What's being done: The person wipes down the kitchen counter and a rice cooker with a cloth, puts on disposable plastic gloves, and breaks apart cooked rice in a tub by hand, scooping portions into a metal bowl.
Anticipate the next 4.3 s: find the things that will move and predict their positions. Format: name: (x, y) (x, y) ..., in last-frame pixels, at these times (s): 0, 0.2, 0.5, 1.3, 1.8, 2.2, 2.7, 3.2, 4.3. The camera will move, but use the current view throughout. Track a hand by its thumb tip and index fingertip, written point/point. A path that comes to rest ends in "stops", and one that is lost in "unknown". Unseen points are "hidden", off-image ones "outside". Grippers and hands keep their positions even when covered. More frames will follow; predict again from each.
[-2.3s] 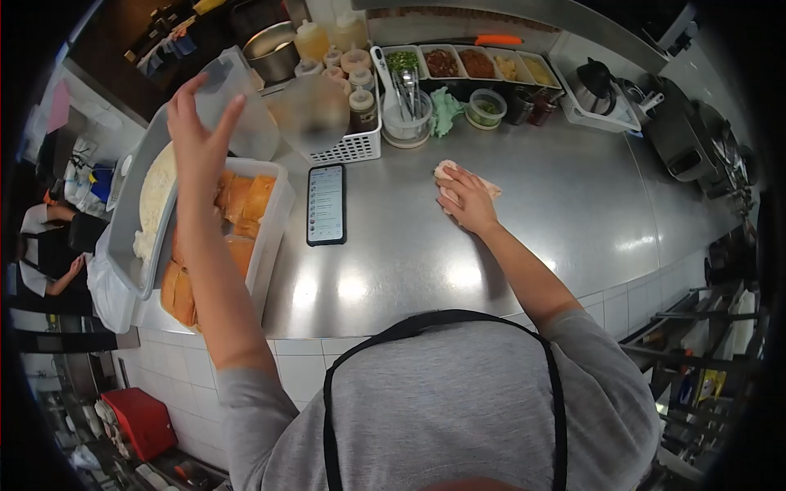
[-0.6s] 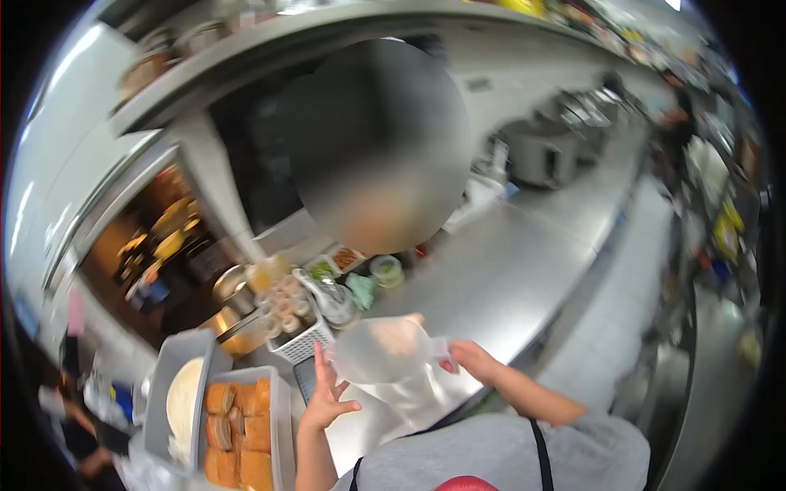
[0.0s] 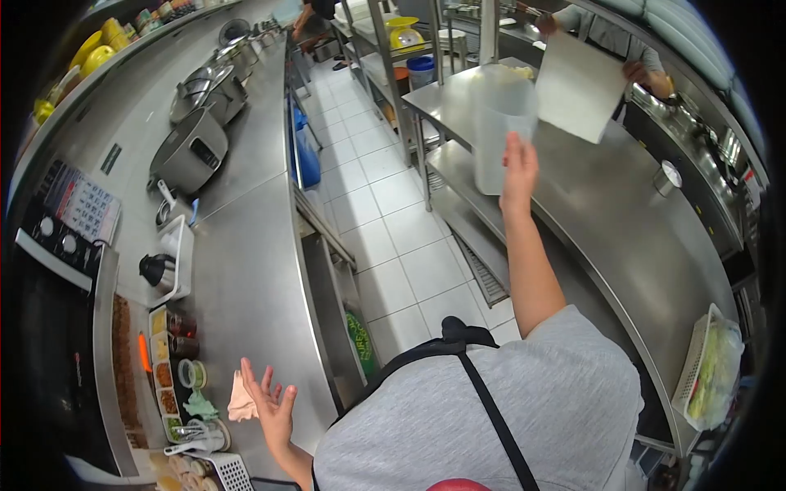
translucent plastic pitcher: (505, 126) (564, 144) (578, 144) hidden hidden hidden hidden hidden hidden
pink wiping cloth: (243, 398) (243, 398) (243, 398) (243, 398) (241, 405) (231, 374) (227, 240) (241, 342) (261, 394)
left hand: (294, 386)/(245, 360) (312, 349)/(267, 315) (318, 323)/(279, 287) (291, 463)/(262, 447) (294, 459)/(273, 454) (285, 439)/(270, 442) (306, 439)/(298, 450) (302, 450)/(291, 456) (278, 462)/(263, 470)
right hand: (515, 136)/(507, 143) (561, 153)/(561, 157) (582, 148)/(584, 145) (311, 179)/(307, 178) (238, 401)/(227, 399) (230, 382)/(220, 386) (219, 252)/(212, 247) (247, 358)/(234, 359) (139, 421)/(132, 417)

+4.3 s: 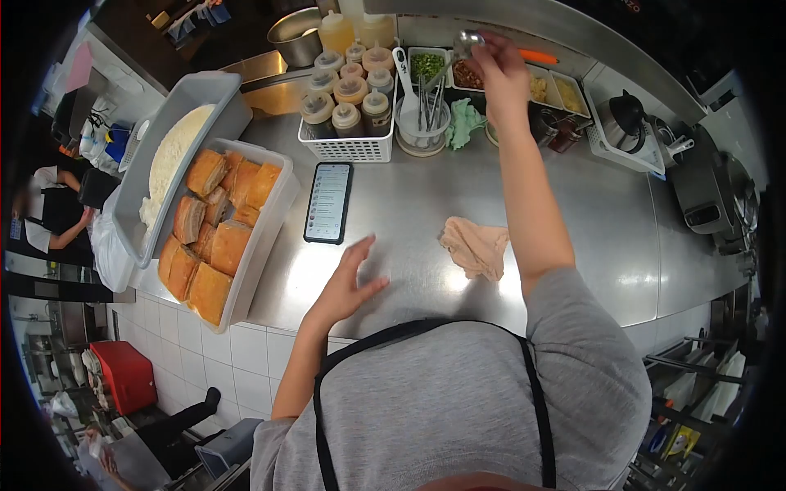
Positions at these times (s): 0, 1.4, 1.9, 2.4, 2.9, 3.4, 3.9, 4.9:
pink wiping cloth: (475, 247) (475, 247) (475, 247) (475, 247) (475, 247) (475, 247) (475, 247) (391, 341)
metal spoon: (468, 43) (330, 356) (335, 335) (341, 328) (347, 326) (385, 336) (425, 101) hidden
left hand: (388, 281)/(373, 238) (361, 380)/(364, 372) (363, 364)/(366, 358) (368, 360)/(370, 353) (370, 359)/(375, 352) (385, 349)/(393, 336) (369, 351)/(369, 333) (382, 366)/(373, 353)
right hand: (475, 47)/(480, 32) (426, 103)/(415, 103) (451, 99)/(430, 85) (419, 75)/(432, 59) (407, 175)/(406, 160) (396, 335)/(387, 331) (444, 93)/(443, 94) (403, 356)/(386, 356)

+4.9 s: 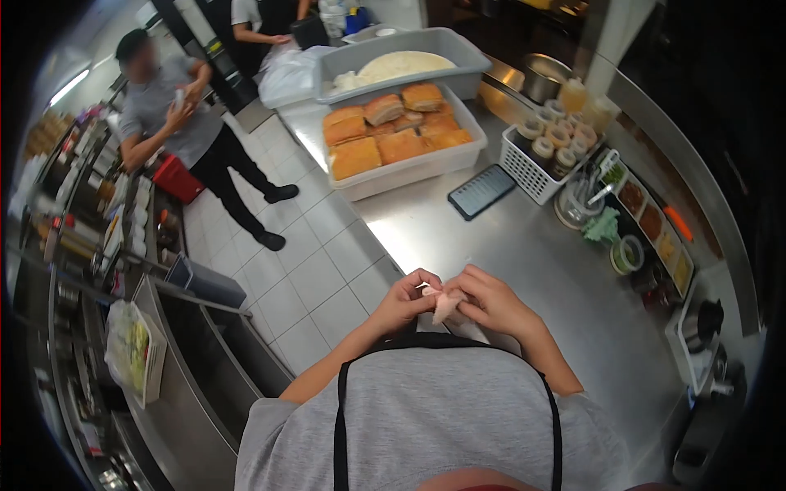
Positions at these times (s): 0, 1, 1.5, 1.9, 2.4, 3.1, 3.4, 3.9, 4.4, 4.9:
pink wiping cloth: (446, 303) (446, 274) (449, 280) (458, 276) (467, 271) (456, 247) stops
knotted translucent plastic bag: (290, 76) (290, 76) (290, 76) (290, 76) (290, 76) (290, 76) (290, 76) (290, 76) (283, 73) (313, 78)
left hand: (438, 299)/(440, 286) (354, 351)/(350, 347) (361, 343)/(358, 337) (356, 363)/(353, 357) (337, 341)/(336, 335) (265, 322)/(266, 321) (280, 302)/(281, 304) (239, 239)/(239, 241) (257, 75)/(253, 68) (296, 84)/(301, 72)
right hand: (460, 304)/(451, 292) (446, 279)/(446, 254) (457, 285)/(456, 264) unknown

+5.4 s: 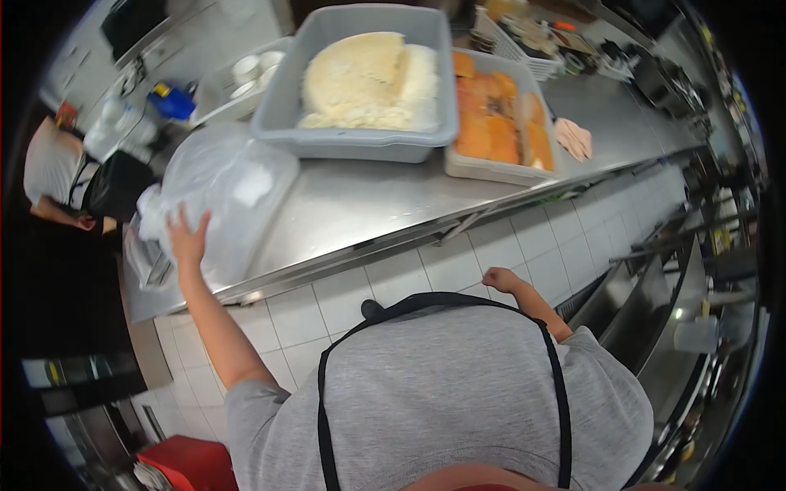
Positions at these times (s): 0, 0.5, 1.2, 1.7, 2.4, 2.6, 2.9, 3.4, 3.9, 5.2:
gray tub of cooked rice: (362, 81) (362, 81) (362, 81) (362, 82) (376, 96) (385, 118) (384, 147) (381, 139) (382, 143) (374, 132)
white tub of pork belly slabs: (497, 117) (497, 117) (501, 116) (500, 118) (515, 117) (518, 116) (508, 110) (474, 74) (466, 57) (466, 57)
left hand: (207, 215)/(178, 202) (388, 173)/(369, 148) (441, 151)/(442, 154) (349, 134)/(347, 135) (419, 149)/(406, 154) (431, 195)/(409, 196) (440, 249)/(418, 244) (448, 240)/(425, 238) (447, 239)/(426, 233) (441, 273)/(438, 275)
right hand: (480, 284)/(484, 279) (539, 298)/(540, 297) (557, 147)/(553, 134) (557, 140)/(554, 121) (571, 130)/(568, 118) (572, 127)/(569, 116) (559, 121)/(554, 109) (517, 77)/(516, 69) (545, 83)/(542, 76) (583, 148)/(591, 135)

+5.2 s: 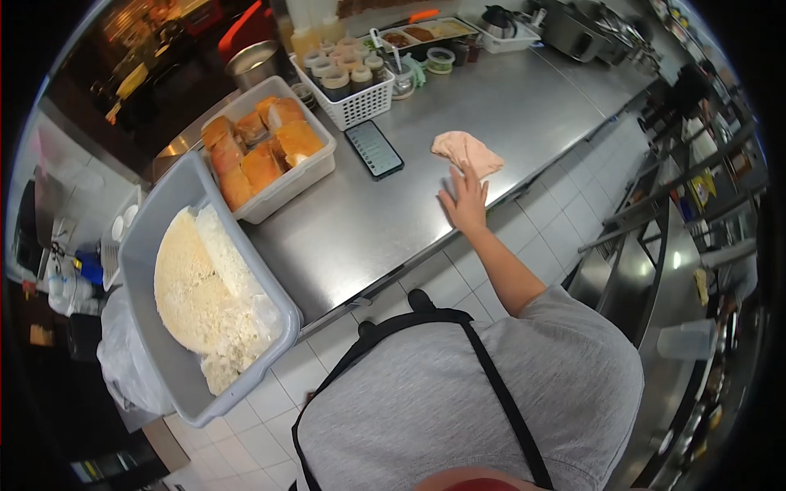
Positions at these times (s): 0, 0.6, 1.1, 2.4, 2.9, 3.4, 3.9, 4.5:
pink wiping cloth: (468, 153) (468, 153) (468, 153) (592, 144) (610, 84) (596, 50) (568, 29) (552, 30)
left hand: (313, 380)/(318, 377) (299, 379)/(296, 374) (373, 416)/(372, 416) (600, 130)/(600, 109) (563, 91)/(555, 82) (576, 98)/(564, 91) (571, 102)/(560, 99) (570, 102)/(559, 98)
right hand: (444, 192)/(453, 168) (451, 227)/(459, 207) (457, 245)/(462, 214) (624, 131)/(604, 125) (628, 74)/(617, 70) (598, 41)/(596, 41) (578, 24)/(574, 14) (562, 23)/(558, 16)

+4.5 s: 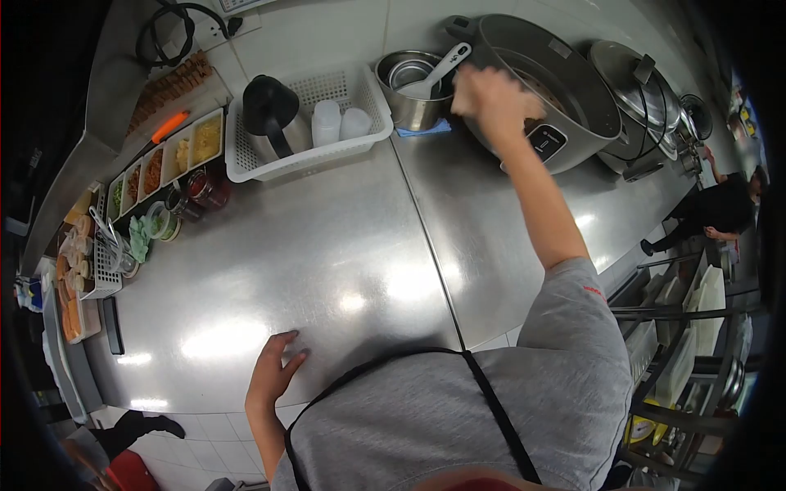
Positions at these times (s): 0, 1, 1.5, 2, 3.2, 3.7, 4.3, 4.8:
pink wiping cloth: (489, 95) (508, 89) (543, 103) (472, 133) (593, 139) (601, 138) (508, 133) (524, 199)
left hand: (303, 355)/(293, 334) (312, 345)/(302, 325) (311, 352)/(301, 333) (313, 343)/(304, 321) (322, 325)/(314, 300) stops
right hand: (476, 90)/(466, 70) (507, 73)/(511, 64) (534, 78)/(539, 77) (470, 149)/(469, 146) (573, 150)/(589, 142) (607, 148)/(610, 141) (515, 139)/(514, 132) (554, 192)/(548, 180)

